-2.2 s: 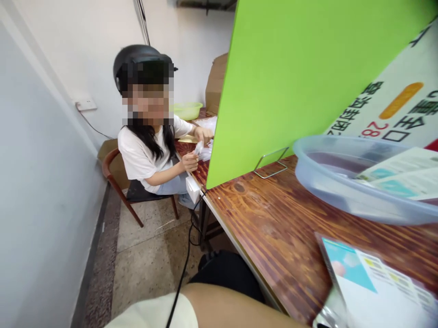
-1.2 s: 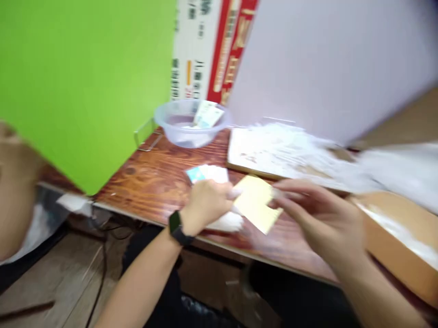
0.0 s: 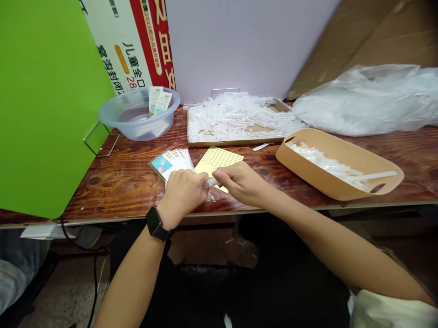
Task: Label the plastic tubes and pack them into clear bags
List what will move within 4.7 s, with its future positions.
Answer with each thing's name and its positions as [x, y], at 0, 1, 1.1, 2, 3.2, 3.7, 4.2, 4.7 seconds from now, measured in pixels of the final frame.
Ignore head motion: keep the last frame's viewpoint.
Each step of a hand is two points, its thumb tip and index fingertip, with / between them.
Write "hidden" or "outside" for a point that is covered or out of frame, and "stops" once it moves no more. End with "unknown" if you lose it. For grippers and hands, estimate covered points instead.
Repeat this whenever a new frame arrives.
translucent plastic tube: [211, 182] [172, 154] [169, 153] [160, 157] [180, 161] [179, 157] [183, 158] [199, 168]
translucent plastic tube: hidden [188, 150] [181, 148] [180, 161] [197, 168] [195, 168] [224, 139] [211, 158]
left hand: [202, 182]/[200, 184] [188, 147]/[187, 152] [188, 151]/[182, 147] [176, 153]/[176, 149] [195, 158]/[191, 158] [192, 157]/[183, 145] [198, 157]/[187, 163] [199, 175]/[197, 176]
right hand: [212, 171]/[225, 187] [217, 170]/[213, 170] [217, 170]/[213, 170] [216, 165]/[218, 167] [201, 168]/[210, 163] [205, 163]/[210, 160] [227, 152]/[224, 141] [226, 157]/[211, 153]

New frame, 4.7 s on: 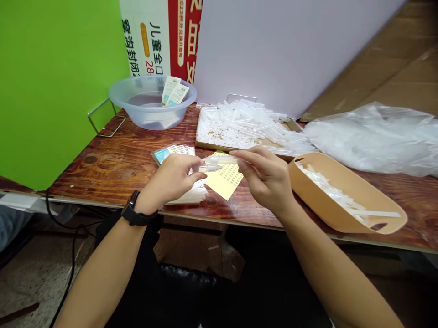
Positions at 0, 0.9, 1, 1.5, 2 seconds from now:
translucent plastic tube: [207, 168] [198, 166] stops
left hand: [206, 174]/[204, 175] [203, 170]/[205, 163] stops

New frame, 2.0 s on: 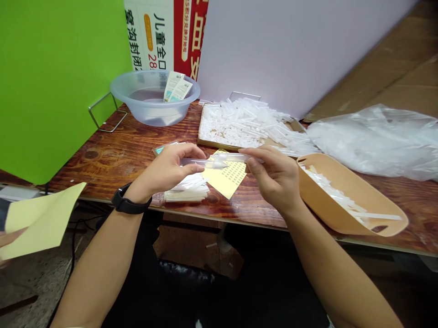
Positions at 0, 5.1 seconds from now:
translucent plastic tube: [202, 164] [174, 134]
translucent plastic tube: [230, 158] [178, 140]
empty yellow sticker backing sheet: [42, 221] [343, 187]
left hand: [206, 167]/[206, 161] [200, 147]/[190, 148]
right hand: [248, 159]/[237, 154] [318, 163]/[314, 164]

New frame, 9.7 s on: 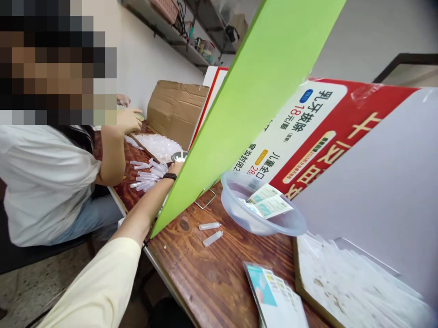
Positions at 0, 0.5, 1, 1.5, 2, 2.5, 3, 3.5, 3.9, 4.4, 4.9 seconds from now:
dark green bowl: hidden [151, 167] outside hidden hidden hidden hidden hidden hidden hidden hidden
heap of white paper strips: hidden [152, 165] [166, 327] hidden hidden hidden hidden hidden hidden hidden hidden

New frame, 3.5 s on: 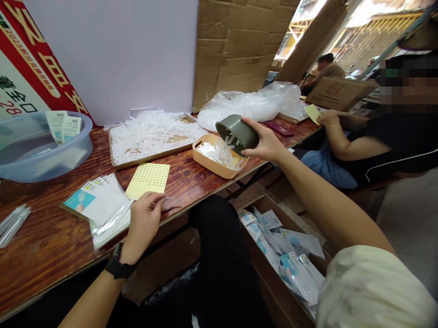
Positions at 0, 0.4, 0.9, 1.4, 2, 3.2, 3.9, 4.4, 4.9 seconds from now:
dark green bowl: [237, 135] [240, 137] [253, 132] [247, 134] [246, 134] [245, 136] [243, 139] [243, 137] [244, 134]
left hand: [162, 198]/[166, 198] [200, 147]/[200, 147] [214, 145]/[218, 144] [238, 140]/[246, 124] [240, 138]/[249, 124] [243, 150]/[250, 145] [227, 155]/[228, 156] [237, 142]/[244, 136] unknown
right hand: [239, 153]/[239, 117] [242, 152]/[246, 117] [257, 148]/[260, 114] [262, 146]/[261, 112] [261, 146]/[259, 114] [261, 147]/[263, 118] [254, 154]/[259, 122] [255, 152]/[260, 120] [259, 149]/[262, 117]

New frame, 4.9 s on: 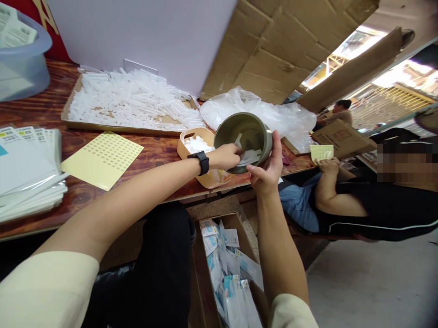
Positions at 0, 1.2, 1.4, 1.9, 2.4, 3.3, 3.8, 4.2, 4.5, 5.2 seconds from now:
dark green bowl: [242, 143] [245, 145] [244, 146] [245, 144] [241, 144] [268, 130] [275, 117] [257, 122] [252, 120] [269, 126]
right hand: [251, 168]/[273, 130] [253, 170]/[276, 136] [252, 171]/[275, 136] [248, 174]/[274, 135] [239, 173]/[269, 133] [260, 164]/[305, 125] [280, 151]/[320, 111] [266, 147]/[288, 117] [262, 142]/[282, 117] [261, 159]/[310, 131]

